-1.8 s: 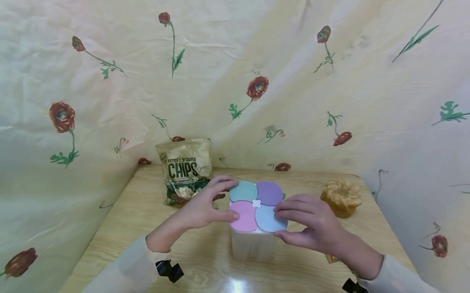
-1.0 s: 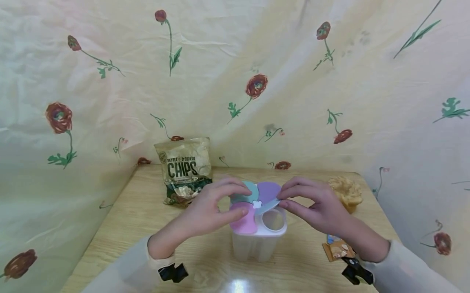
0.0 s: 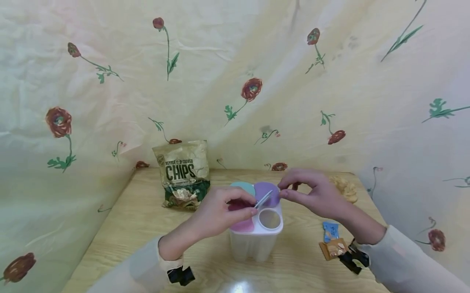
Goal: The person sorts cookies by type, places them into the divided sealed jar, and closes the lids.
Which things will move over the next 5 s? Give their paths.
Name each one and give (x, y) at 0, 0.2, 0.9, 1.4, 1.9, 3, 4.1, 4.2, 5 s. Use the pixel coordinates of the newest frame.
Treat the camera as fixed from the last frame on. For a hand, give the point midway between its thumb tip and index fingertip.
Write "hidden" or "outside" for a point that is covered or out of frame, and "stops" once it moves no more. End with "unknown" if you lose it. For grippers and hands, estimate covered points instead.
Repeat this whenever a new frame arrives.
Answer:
blue cookie packet: (330, 231) (330, 231) (330, 231) (329, 231) (329, 230) (325, 220) (277, 208) (275, 209) (265, 217)
right hand: (288, 193) (304, 193) (334, 222) (337, 227) (337, 229) (331, 215) (296, 204) (294, 205) (278, 219)

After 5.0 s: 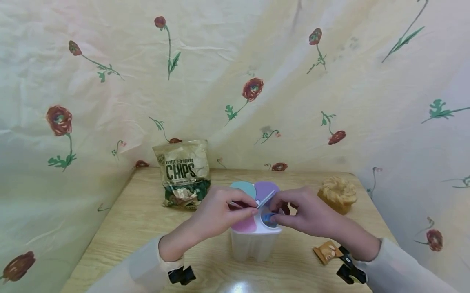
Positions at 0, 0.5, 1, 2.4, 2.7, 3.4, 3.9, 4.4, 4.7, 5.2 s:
orange cookie packet: (327, 252) (327, 252) (327, 252) (327, 252) (326, 252) (327, 252) (323, 244) (314, 226) (309, 211) (290, 216)
right hand: (280, 219) (275, 222) (285, 214) (323, 242) (323, 247) (326, 251) (324, 242) (318, 217) (315, 202) (299, 204)

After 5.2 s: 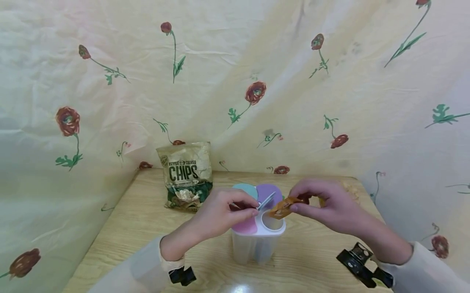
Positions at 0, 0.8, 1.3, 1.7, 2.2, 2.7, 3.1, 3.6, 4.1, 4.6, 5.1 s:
orange cookie packet: (283, 208) (271, 220) (269, 223) hidden hidden hidden hidden hidden hidden hidden hidden
black cookie packet: (350, 263) (350, 263) (350, 263) (350, 263) (350, 263) (350, 263) (348, 264) (349, 266) (348, 260) (343, 261) (334, 239)
right hand: (299, 206) (276, 223) (276, 223) (292, 215) (331, 220) (348, 241) (349, 256) (348, 263) (350, 257) (343, 256) (338, 241)

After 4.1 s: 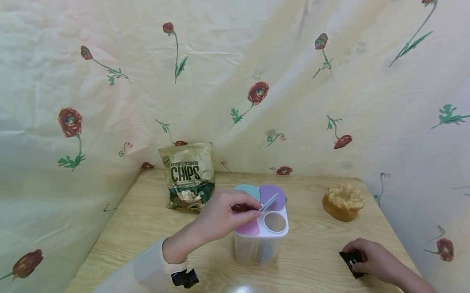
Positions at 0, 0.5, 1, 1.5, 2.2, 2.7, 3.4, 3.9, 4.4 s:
black cookie packet: (352, 263) (348, 263) (338, 241) (320, 219) (286, 212) (276, 221) hidden hidden hidden
right hand: (354, 259) (347, 258) (342, 243) (331, 219) (303, 209) (285, 222) (283, 224) (320, 212) (358, 226)

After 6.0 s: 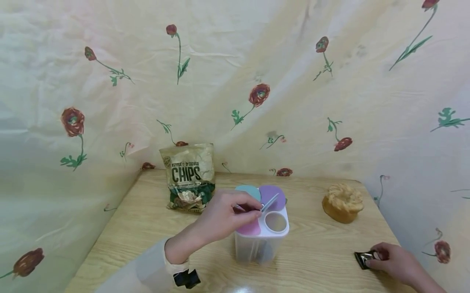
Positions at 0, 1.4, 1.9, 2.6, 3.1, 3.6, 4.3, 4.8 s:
light blue flip lid of the divided jar: (270, 202) (270, 202) (268, 202) (269, 202) (270, 202) (270, 202) (271, 207) (273, 217)
black cookie packet with pale print: (368, 260) (317, 205) (289, 211) (276, 217) (274, 225) hidden hidden hidden
left hand: (270, 212) (270, 212) (268, 211) (269, 212) (270, 212) (269, 213) (262, 204) (246, 201)
right hand: (374, 258) (329, 199) (301, 205) (290, 218) (278, 226) (292, 201) (287, 204) (294, 220)

